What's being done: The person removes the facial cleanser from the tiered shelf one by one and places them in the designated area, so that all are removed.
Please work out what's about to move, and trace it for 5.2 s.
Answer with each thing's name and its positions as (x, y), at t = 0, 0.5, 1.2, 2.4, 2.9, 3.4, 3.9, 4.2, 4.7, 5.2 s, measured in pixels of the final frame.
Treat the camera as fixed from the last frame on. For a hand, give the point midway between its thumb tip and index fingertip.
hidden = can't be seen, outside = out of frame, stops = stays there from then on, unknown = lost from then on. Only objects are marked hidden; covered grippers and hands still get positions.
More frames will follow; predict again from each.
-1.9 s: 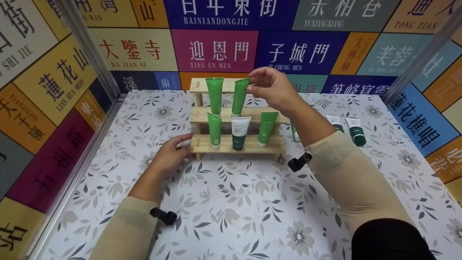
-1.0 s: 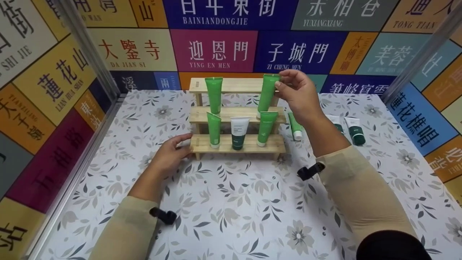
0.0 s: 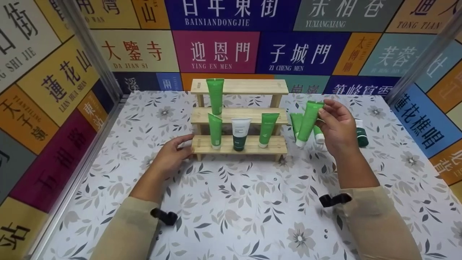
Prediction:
light green cleanser tube: (308, 123) (307, 137) (303, 154) (300, 162) stops
right hand: (325, 102) (320, 115) (310, 130) (306, 141) (310, 132) (306, 126) (298, 118) (286, 107) (261, 84) (239, 77)

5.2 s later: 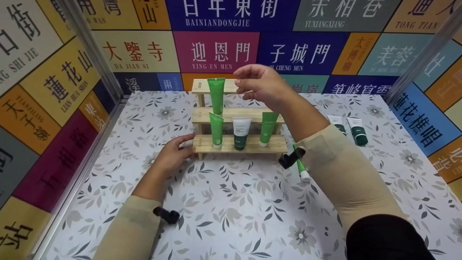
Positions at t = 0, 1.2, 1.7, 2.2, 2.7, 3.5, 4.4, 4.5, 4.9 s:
light green cleanser tube: (217, 96) (228, 99) (260, 97) (289, 98) (310, 109) (322, 136) (318, 158) (317, 160) (315, 161)
right hand: (240, 77) (243, 84) (274, 79) (304, 78) (329, 90) (336, 114) (323, 133) (322, 135) (320, 138)

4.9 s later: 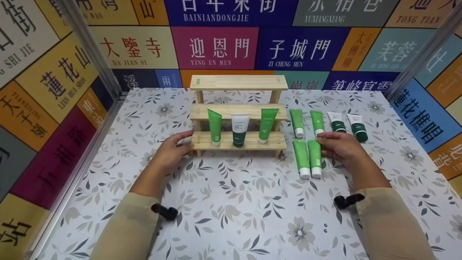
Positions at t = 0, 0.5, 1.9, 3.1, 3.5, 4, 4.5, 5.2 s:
light green cleanser tube: (267, 126) (267, 126) (267, 126) (267, 125) (270, 126) (277, 128) (301, 130) (336, 142)
right hand: (320, 134) (323, 133) (306, 117) (281, 109) (283, 111) (291, 109) (315, 110) (345, 117)

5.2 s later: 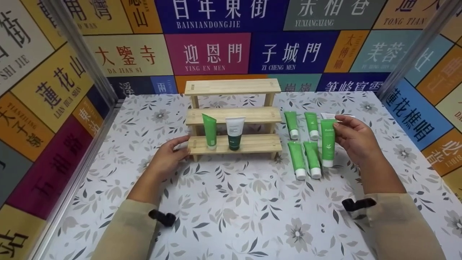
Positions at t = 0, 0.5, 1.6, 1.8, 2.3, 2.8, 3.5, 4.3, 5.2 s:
light green cleanser tube: (328, 142) (331, 151) (326, 158) (329, 158) stops
white and dark green cleanser tube: (235, 134) (235, 134) (235, 134) (235, 134) (235, 134) (235, 134) (235, 134) (234, 133) (261, 133)
right hand: (338, 118) (338, 127) (334, 136) (335, 134) (331, 124) (303, 122) (266, 121) (247, 118) (275, 115)

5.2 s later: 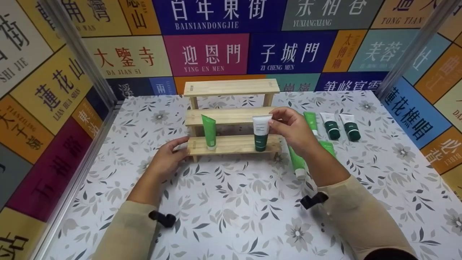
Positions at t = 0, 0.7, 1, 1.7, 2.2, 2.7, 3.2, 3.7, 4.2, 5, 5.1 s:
white and dark green cleanser tube: (261, 133) (315, 133) (329, 134) (350, 145) (349, 157) stops
right hand: (274, 115) (331, 114) (344, 112) (362, 122) (356, 134) (350, 137) (351, 137) (352, 133) (338, 125) (281, 134) (277, 135)

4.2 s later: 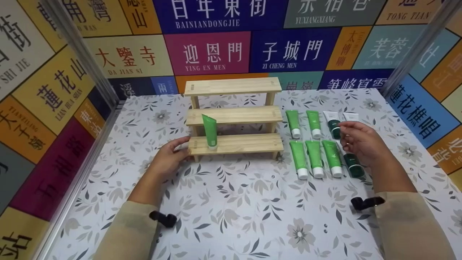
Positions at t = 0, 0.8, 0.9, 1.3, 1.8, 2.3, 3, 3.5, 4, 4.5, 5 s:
light green cleanser tube: (210, 131) (210, 131) (210, 131) (210, 131) (210, 131) (211, 132) (223, 133) (252, 133) (280, 132) (320, 136) (353, 136)
right hand: (342, 124) (283, 134) (279, 134) (251, 133) (233, 122) (220, 119) (235, 115) (264, 114) (294, 112) (334, 111) (365, 110)

